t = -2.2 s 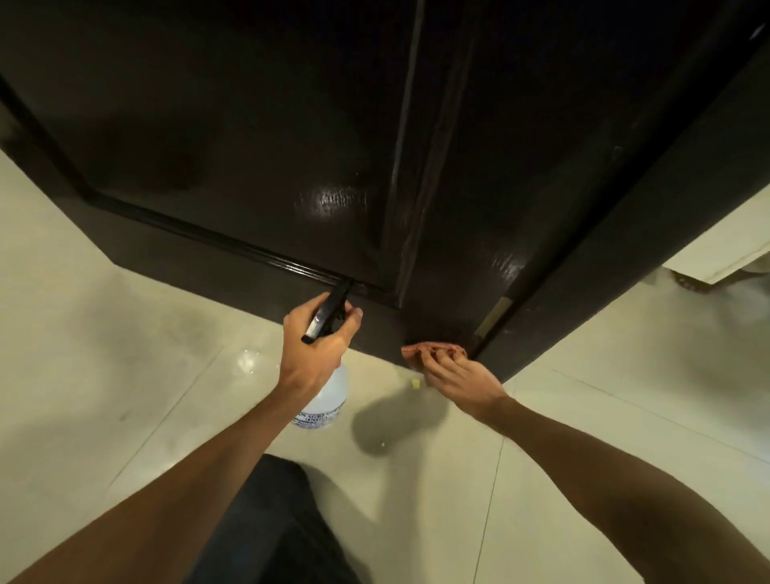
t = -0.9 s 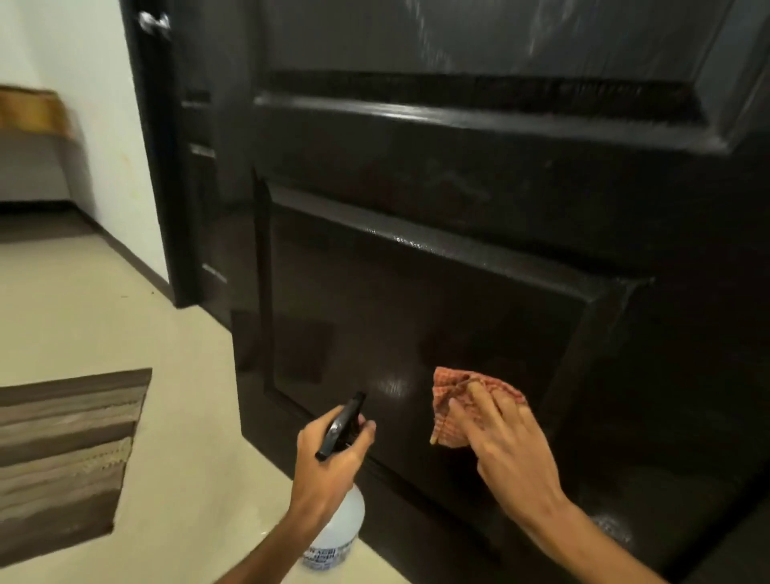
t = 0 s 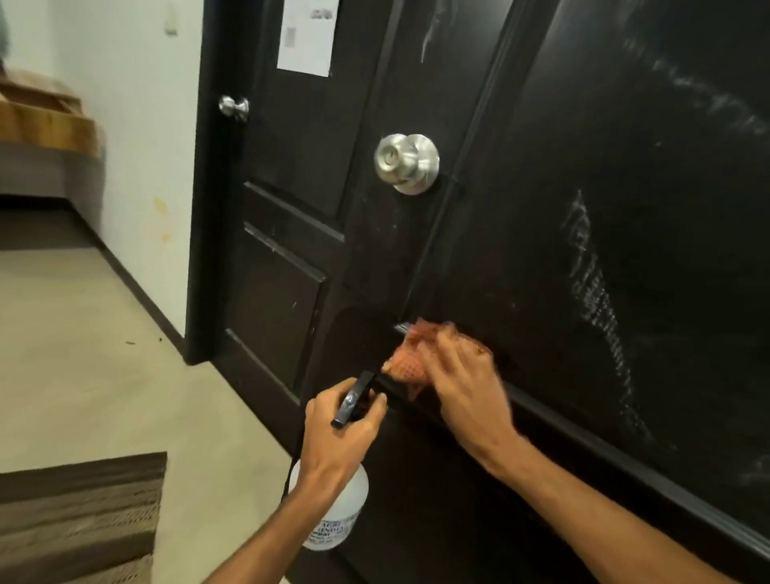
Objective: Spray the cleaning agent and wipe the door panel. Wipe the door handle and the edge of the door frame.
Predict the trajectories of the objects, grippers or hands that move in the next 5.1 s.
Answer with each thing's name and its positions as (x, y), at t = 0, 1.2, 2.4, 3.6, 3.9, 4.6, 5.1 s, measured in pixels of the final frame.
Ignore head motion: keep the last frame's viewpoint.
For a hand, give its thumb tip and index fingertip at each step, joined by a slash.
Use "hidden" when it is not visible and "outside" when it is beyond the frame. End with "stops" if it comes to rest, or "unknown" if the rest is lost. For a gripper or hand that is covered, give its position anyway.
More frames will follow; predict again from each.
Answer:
white spray bottle with black trigger: (337, 482) (281, 401) (699, 574) outside outside outside outside
red checkered cloth: (423, 352) (420, 323) outside outside outside outside outside
left hand: (381, 397)/(374, 412) (331, 338)/(324, 341) (735, 490)/(730, 503) outside outside outside outside
right hand: (451, 399)/(436, 346) (441, 342)/(419, 318) outside outside outside outside outside

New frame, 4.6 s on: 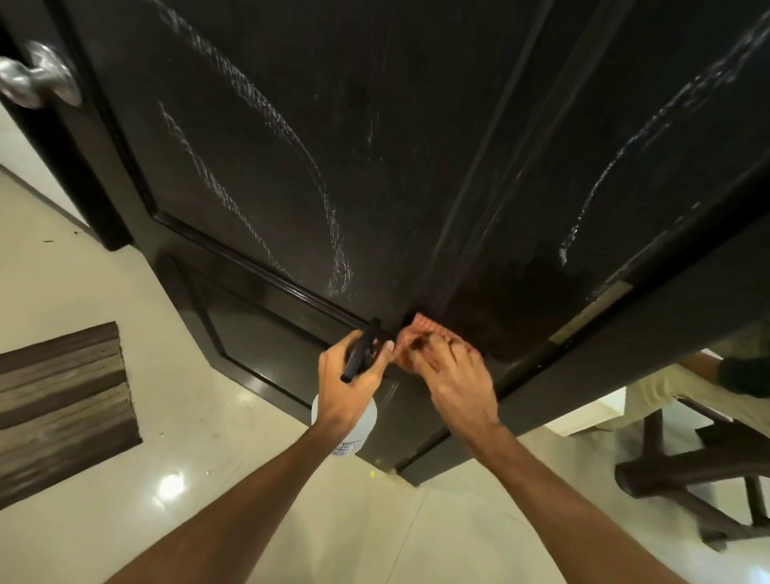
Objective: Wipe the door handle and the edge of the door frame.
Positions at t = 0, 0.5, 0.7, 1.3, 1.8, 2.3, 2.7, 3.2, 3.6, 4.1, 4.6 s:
white spray bottle with black trigger: (349, 407) (306, 389) (260, 363) (142, 291) (77, 251) (18, 236) (9, 228) outside outside (19, 256) (80, 273)
red checkered cloth: (421, 336) (423, 319) (408, 213) (251, 154) (190, 187) (160, 187) (118, 173) (113, 172) (153, 205) (164, 195) (201, 189)
left hand: (392, 347)/(383, 346) (354, 309)/(344, 327) (307, 284)/(297, 304) (194, 228)/(187, 233) (126, 188)/(118, 188) (67, 163)/(55, 170) (47, 165)/(48, 168) (39, 196)/(28, 195) (43, 199)/(35, 197) (65, 203)/(54, 196) (132, 215)/(123, 214)
right hand: (434, 370)/(418, 343) (438, 343)/(416, 320) (441, 230)/(405, 208) (269, 189)/(244, 163) (196, 221)/(173, 195) (166, 226)/(150, 202) (131, 209)/(109, 183) (116, 199)/(111, 188) (156, 226)/(152, 212) (162, 216)/(166, 208) (207, 210)/(199, 193)

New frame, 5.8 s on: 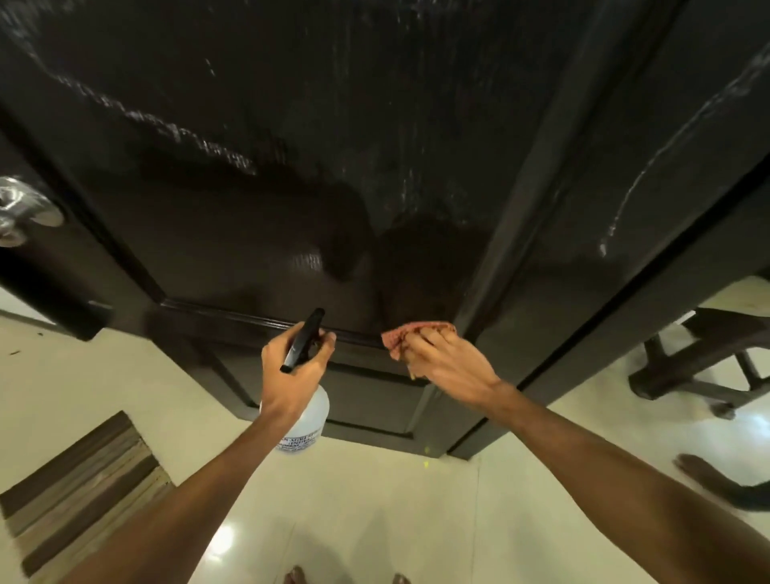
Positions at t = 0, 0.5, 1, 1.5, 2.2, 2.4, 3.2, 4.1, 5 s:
white spray bottle with black trigger: (301, 402) (355, 413) (381, 419) (415, 429) (440, 425) (443, 440) (490, 451) (316, 355) (43, 289)
red checkered cloth: (411, 337) (453, 327) (464, 323) (551, 297) (533, 335) (562, 293) (580, 277) (408, 5) outside
left hand: (332, 338)/(328, 342) (384, 345)/(382, 350) (409, 352)/(408, 353) (445, 361)/(440, 362) (478, 350)/(451, 348) (473, 362)/(455, 358) (496, 359)/(504, 372) (309, 198)/(314, 228) (20, 120)/(29, 146)
right hand: (420, 361)/(408, 351) (462, 338)/(450, 331) (472, 341)/(463, 329) (565, 315)/(546, 296) (535, 363)/(529, 339) (586, 312)/(565, 293) (595, 294)/(581, 277) (477, 44)/outside outside

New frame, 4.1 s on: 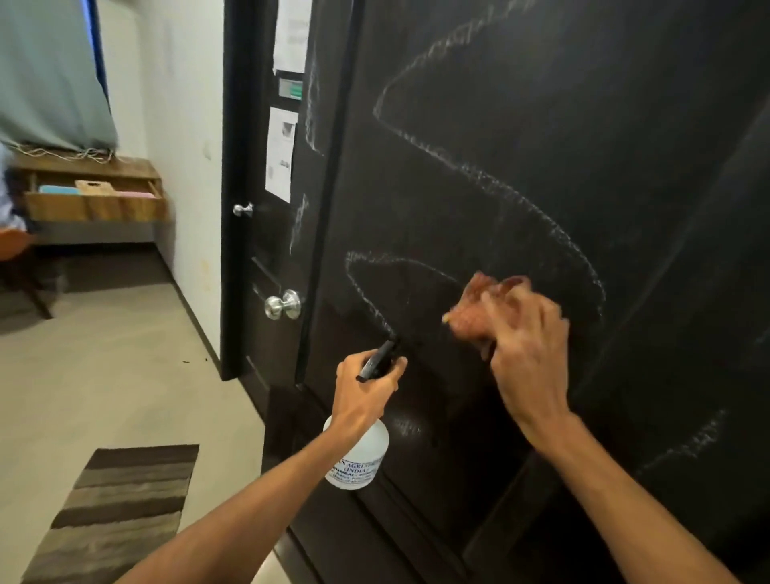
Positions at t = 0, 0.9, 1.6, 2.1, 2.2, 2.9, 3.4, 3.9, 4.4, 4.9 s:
white spray bottle with black trigger: (360, 437) (281, 337) (269, 327) (238, 322) (229, 311) (219, 285) (236, 293) (270, 296) (311, 311) (327, 329)
red checkered cloth: (481, 308) (376, 226) (322, 290) (305, 273) (299, 249) (281, 204) (315, 186) (331, 234) (394, 276) (419, 323)
left hand: (403, 359)/(398, 374) (323, 281)/(318, 288) (303, 271)/(299, 282) (279, 266)/(273, 278) (270, 254)/(264, 269) (255, 237)/(249, 246) (276, 243)/(272, 251) (312, 246)/(310, 253) (368, 270)/(359, 278) (391, 291)/(380, 297)
right hand: (510, 334)/(499, 296) (401, 245)/(380, 214) (331, 297)/(322, 273) (312, 291)/(303, 273) (309, 264)/(298, 248) (291, 220)/(279, 199) (331, 204)/(316, 176) (345, 248)/(335, 225) (409, 297)/(397, 267) (435, 344)/(418, 310)

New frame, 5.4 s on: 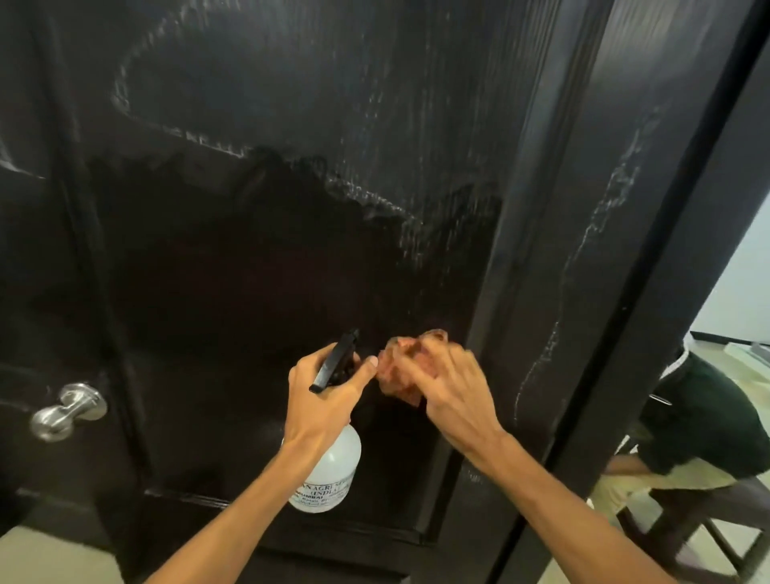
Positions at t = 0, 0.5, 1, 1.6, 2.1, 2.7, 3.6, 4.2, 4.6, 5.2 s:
white spray bottle with black trigger: (327, 452) (314, 468) (320, 555) (342, 568) (493, 527) (519, 558) (467, 549) (458, 565) (453, 582) outside
red checkered cloth: (405, 365) (385, 359) (365, 386) (421, 345) (552, 252) (521, 380) (492, 310) (453, 436) (485, 332) (474, 368)
left hand: (375, 356)/(362, 367) (356, 366)/(348, 378) (352, 438)/(350, 453) (366, 445)/(363, 461) (507, 417)/(506, 443) (523, 448)/(526, 464) (468, 441)/(466, 459) (464, 449)/(458, 462) (454, 463)/(452, 481) (449, 471)/(446, 492)
right hand: (425, 376)/(402, 346) (403, 373)/(380, 350) (395, 395)/(363, 372) (454, 348)/(423, 321) (588, 258)/(570, 220) (548, 398)/(528, 366) (519, 319)/(503, 308) (476, 451)/(460, 433) (506, 333)/(501, 336) (495, 395)/(484, 367)

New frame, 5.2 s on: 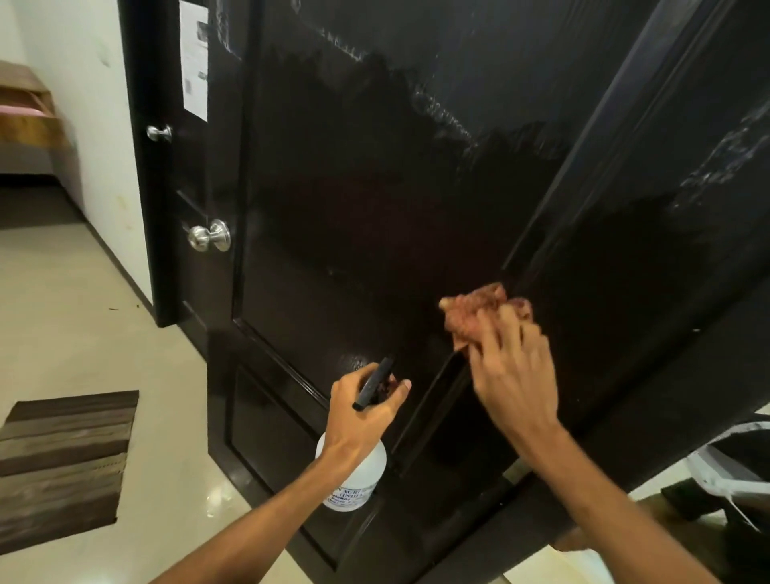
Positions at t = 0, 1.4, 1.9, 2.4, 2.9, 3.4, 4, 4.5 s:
white spray bottle with black trigger: (356, 458) (325, 456) (278, 401) (211, 336) (172, 305) (150, 290) (143, 273) (128, 258)
red checkered cloth: (479, 314) (413, 335) (356, 289) (294, 275) (238, 219) (234, 211) (231, 241) (202, 172)
left hand: (408, 382)/(395, 394) (365, 384)/(357, 393) (315, 330)/(307, 342) (253, 286)/(244, 290) (209, 253)/(202, 260) (187, 245)/(180, 250) (193, 235)/(183, 233) (173, 219)/(163, 221)
right hand: (488, 348)/(489, 318) (422, 357)/(406, 329) (367, 310)/(348, 284) (307, 294)/(285, 271) (243, 239)/(229, 220) (241, 225)/(230, 211) (238, 256)/(227, 242) (208, 186)/(201, 173)

